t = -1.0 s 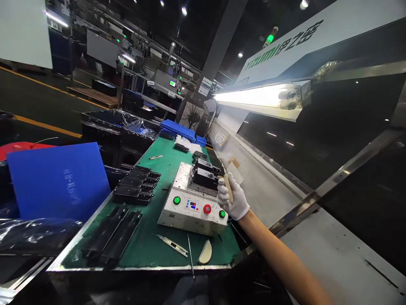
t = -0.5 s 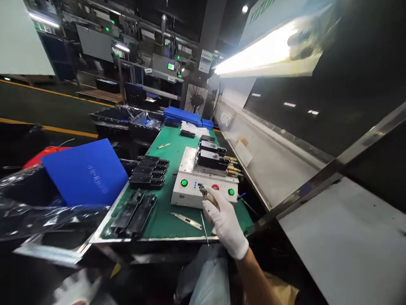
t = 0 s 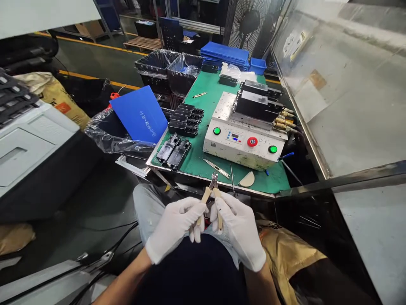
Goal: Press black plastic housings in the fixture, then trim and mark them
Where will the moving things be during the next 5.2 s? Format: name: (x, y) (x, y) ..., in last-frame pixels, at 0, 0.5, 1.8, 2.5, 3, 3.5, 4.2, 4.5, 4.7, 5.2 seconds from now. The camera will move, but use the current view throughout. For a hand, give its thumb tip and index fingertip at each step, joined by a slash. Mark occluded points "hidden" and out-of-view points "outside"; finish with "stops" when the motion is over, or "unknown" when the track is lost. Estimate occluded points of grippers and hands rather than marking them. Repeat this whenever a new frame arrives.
beige-handled cutting pliers: (212, 192) (215, 201) (211, 201) (208, 196) (209, 199) (210, 196) (204, 195) (202, 196) (200, 195) (198, 194)
left hand: (209, 204)/(207, 218) (204, 214)/(203, 226) (200, 206)/(203, 208) (202, 196)/(203, 196) (206, 194)/(206, 192) unknown
right hand: (215, 197)/(206, 196) (222, 209)/(209, 205) (212, 213)/(205, 195) (211, 206)/(202, 209) (220, 199)/(204, 205) (211, 193)/(207, 206) (205, 193)/(202, 203) (202, 194)/(200, 205) (200, 194)/(198, 205) (198, 194)/(195, 204)

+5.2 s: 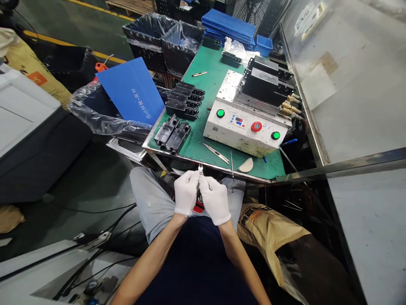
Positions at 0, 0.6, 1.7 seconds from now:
beige-handled cutting pliers: (200, 177) (200, 188) (194, 175)
left hand: (198, 171)/(197, 183) (192, 175)/(191, 192) (192, 169)/(191, 180)
right hand: (200, 177)/(196, 187) (192, 196)/(193, 196) (194, 175)/(193, 186)

